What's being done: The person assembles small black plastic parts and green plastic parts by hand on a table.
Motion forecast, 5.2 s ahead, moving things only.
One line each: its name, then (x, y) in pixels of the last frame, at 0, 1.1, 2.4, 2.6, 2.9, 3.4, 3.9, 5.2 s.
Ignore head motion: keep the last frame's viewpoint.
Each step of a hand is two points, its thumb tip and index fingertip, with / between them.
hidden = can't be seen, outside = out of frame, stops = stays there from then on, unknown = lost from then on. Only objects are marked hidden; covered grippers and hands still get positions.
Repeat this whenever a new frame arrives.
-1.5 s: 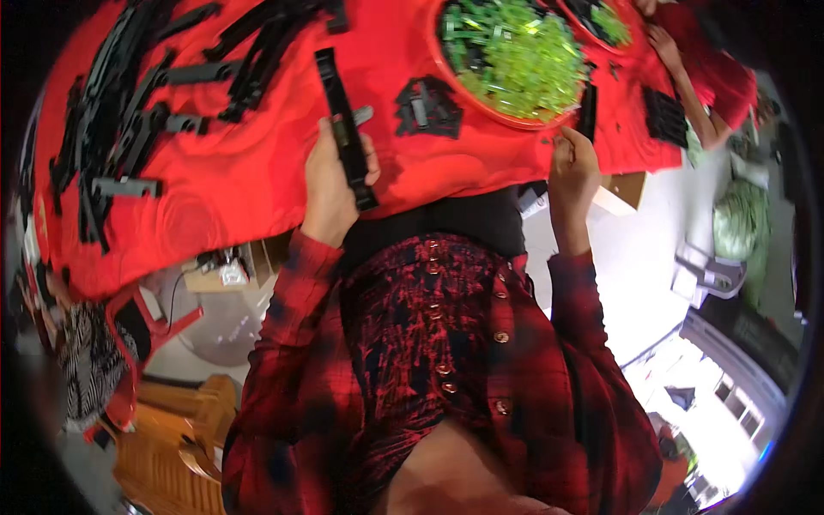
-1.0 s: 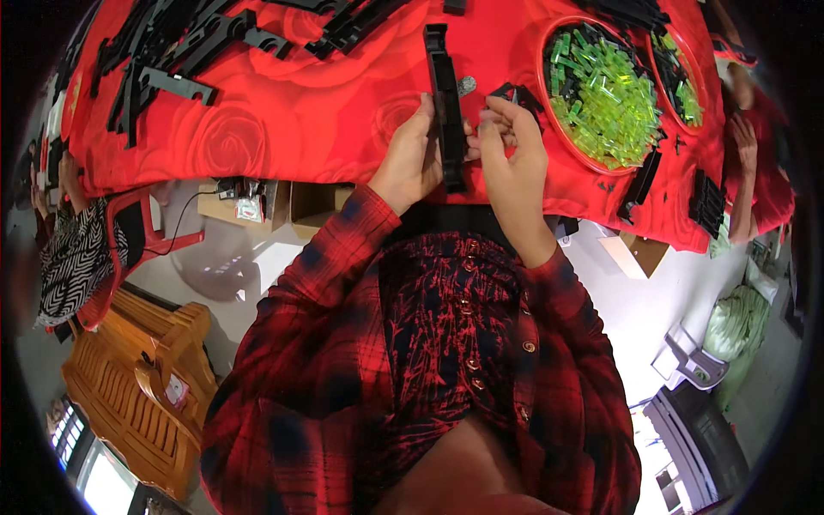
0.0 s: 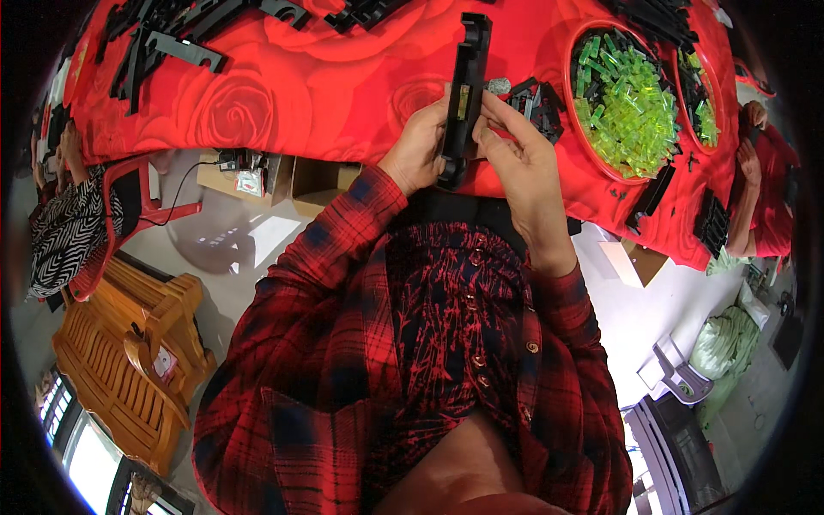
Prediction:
long black plastic housing: (463, 100) (470, 101) (450, 141) (462, 148) (464, 164) (470, 195) (495, 178) (511, 131)
small flat black plastic strip: hidden hidden (540, 109) (536, 133) (532, 162) (518, 223) (532, 212) (532, 159)
left hand: (448, 92)/(483, 108) (445, 85)/(482, 92) (422, 122)/(460, 141) (438, 132)/(473, 150) (478, 184)/(485, 157) (489, 229)/(493, 187) (516, 206)/(508, 181) (523, 167)/(519, 134)
right hand: (483, 130)/(481, 100) (499, 102)/(483, 90) (541, 119)/(547, 106) (560, 132)/(540, 130) (558, 169)/(537, 172) (545, 230)/(521, 228) (557, 222)/(549, 207) (560, 154)/(544, 147)

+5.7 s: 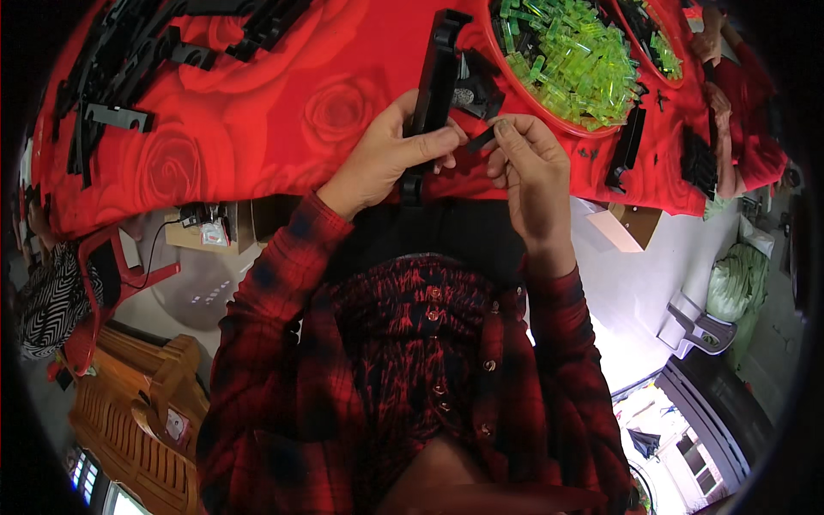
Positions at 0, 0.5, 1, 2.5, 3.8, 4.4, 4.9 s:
long black plastic housing: (431, 108) (438, 116) (448, 143) (487, 218) (494, 214) (502, 200) (501, 210)
small flat black plastic strip: (482, 139) (475, 150) (483, 176) (487, 215) hidden hidden hidden
left hand: (449, 129)/(450, 114) (449, 143)/(450, 121) (468, 181)/(455, 137) (471, 192)/(499, 197) (489, 222)/(499, 221) (485, 226)/(502, 210) (487, 232)/(495, 225)
right hand: (505, 125)/(493, 126) (498, 138)/(494, 134) (508, 171)/(502, 158) (499, 202)/(506, 202) (505, 211)/(511, 212) (557, 207)/(553, 183) (528, 204)/(543, 163)

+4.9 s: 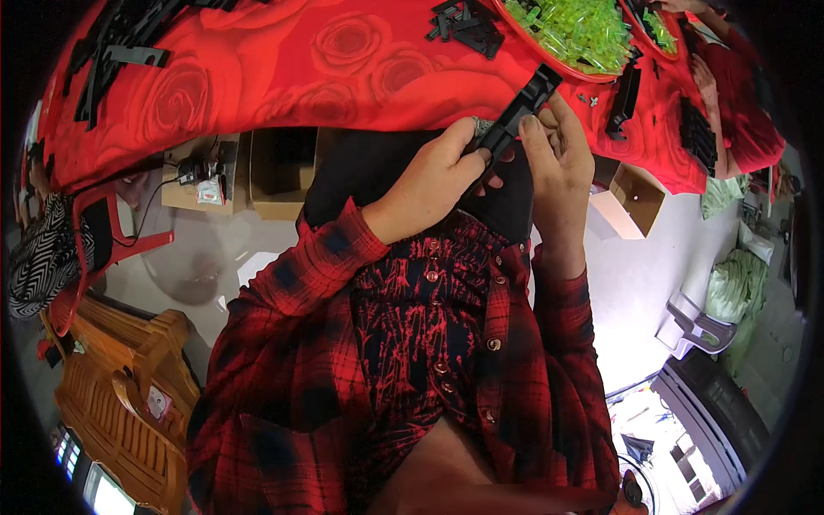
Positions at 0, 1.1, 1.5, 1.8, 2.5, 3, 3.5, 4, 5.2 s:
long black plastic housing: (502, 131) (505, 157) (505, 140) (506, 150) (504, 162) (500, 144) (510, 164) (518, 190) (491, 101)
left hand: (489, 153)/(496, 150) (492, 162)/(495, 173) (494, 150)/(496, 160) (481, 181)/(510, 162) (473, 209)/(518, 159) (495, 155)/(490, 164) (497, 174)/(491, 181) (506, 208)/(483, 197) (365, 71)/(447, 75)
right hand: (528, 120)/(542, 92) (488, 176)/(543, 137) (515, 143)/(545, 115) (534, 134)/(550, 109) (544, 127)/(545, 106) (522, 148)/(541, 110) (560, 160)/(564, 128) (563, 210)/(573, 173) (608, 144)/(576, 146)

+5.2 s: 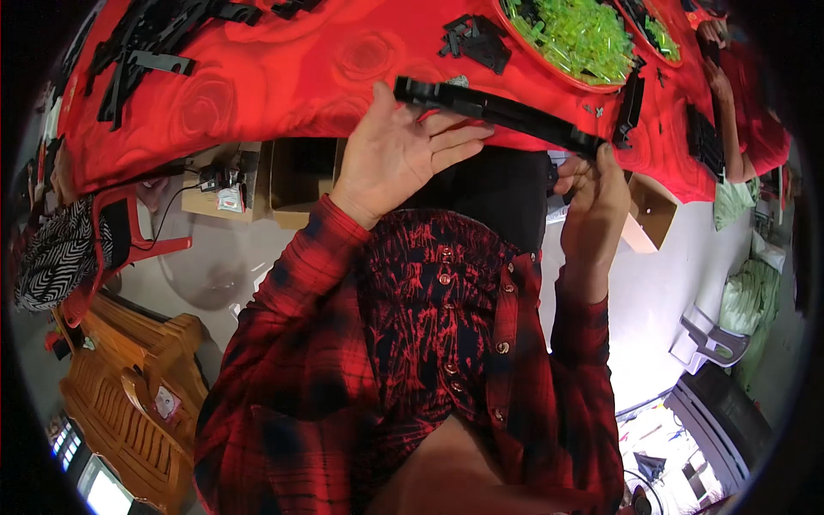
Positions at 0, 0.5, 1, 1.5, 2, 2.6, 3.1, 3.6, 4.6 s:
long black plastic housing: (500, 112) (453, 89) (502, 125) (509, 140) (504, 168) (506, 167) (502, 178) (492, 155) (465, 154)
left hand: (383, 84)/(458, 89) (453, 94)/(457, 66) (489, 145)/(490, 107) (497, 158)/(500, 143) (500, 178)/(503, 147) (487, 195)/(515, 145) (477, 193)/(513, 147) (485, 170)/(494, 160) (457, 172)/(449, 154)
right hand: (612, 150)/(581, 154) (502, 185)/(485, 177) (581, 120)/(561, 93) (563, 99)/(542, 75) (536, 141)/(540, 112) (559, 83)/(534, 81) (558, 79)/(525, 85) (545, 94)/(524, 88) (479, 168)/(481, 161)

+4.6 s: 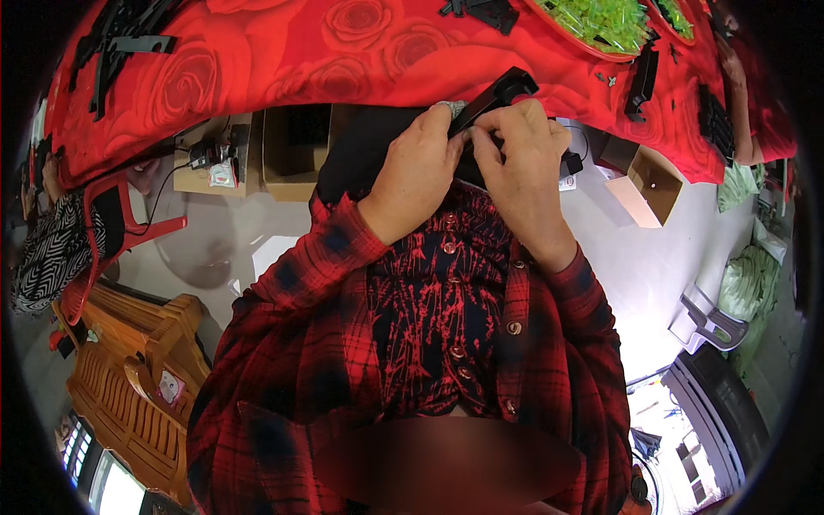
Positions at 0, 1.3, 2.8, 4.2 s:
long black plastic housing: (469, 118) (472, 117) (487, 131) (499, 134)
left hand: (459, 137)/(451, 118) (466, 137)/(461, 113) (485, 143)/(484, 139) (484, 168)/(512, 114)
right hand: (483, 133)/(486, 126) (489, 124)/(493, 114) (517, 106)/(537, 73) (565, 65)/(557, 52)

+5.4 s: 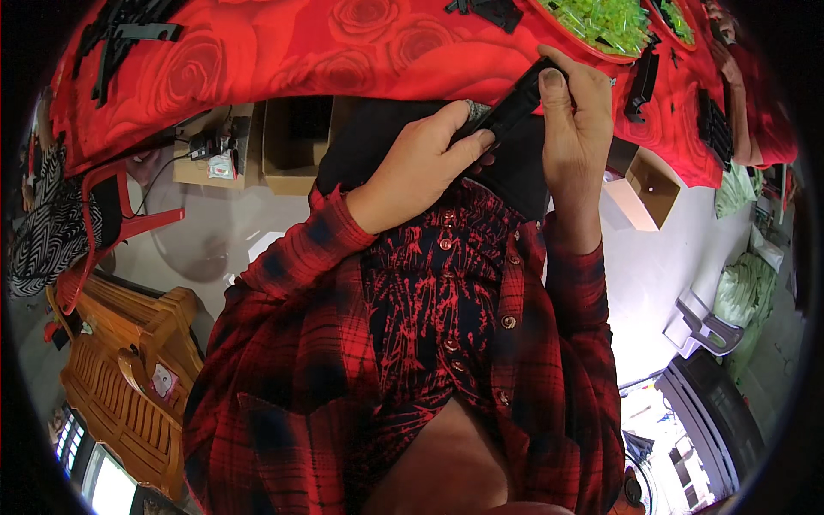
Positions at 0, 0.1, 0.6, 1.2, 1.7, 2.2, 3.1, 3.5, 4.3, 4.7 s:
long black plastic housing: (491, 125) (490, 126) (486, 126) (469, 70) (468, 59) (468, 58) (465, 56) (471, 59) (463, 68) (449, 57)
left hand: (486, 138)/(493, 133) (485, 137)/(490, 135) (477, 138)/(484, 135) (469, 80)/(467, 80) (470, 76)/(469, 79) (470, 75)/(467, 85) (464, 68)/(459, 79) (468, 71)/(468, 81) (436, 28)/(480, 51) (448, 69)/(450, 73)
right hand: (547, 75)/(547, 55) (547, 75)/(548, 55) (537, 78)/(540, 56) (513, 64)/(506, 48) (498, 60)/(489, 52) (497, 58)/(486, 58) (503, 7)/outside (510, 20)/(509, 11) outside/(505, 1) (497, 13)/(491, 10)

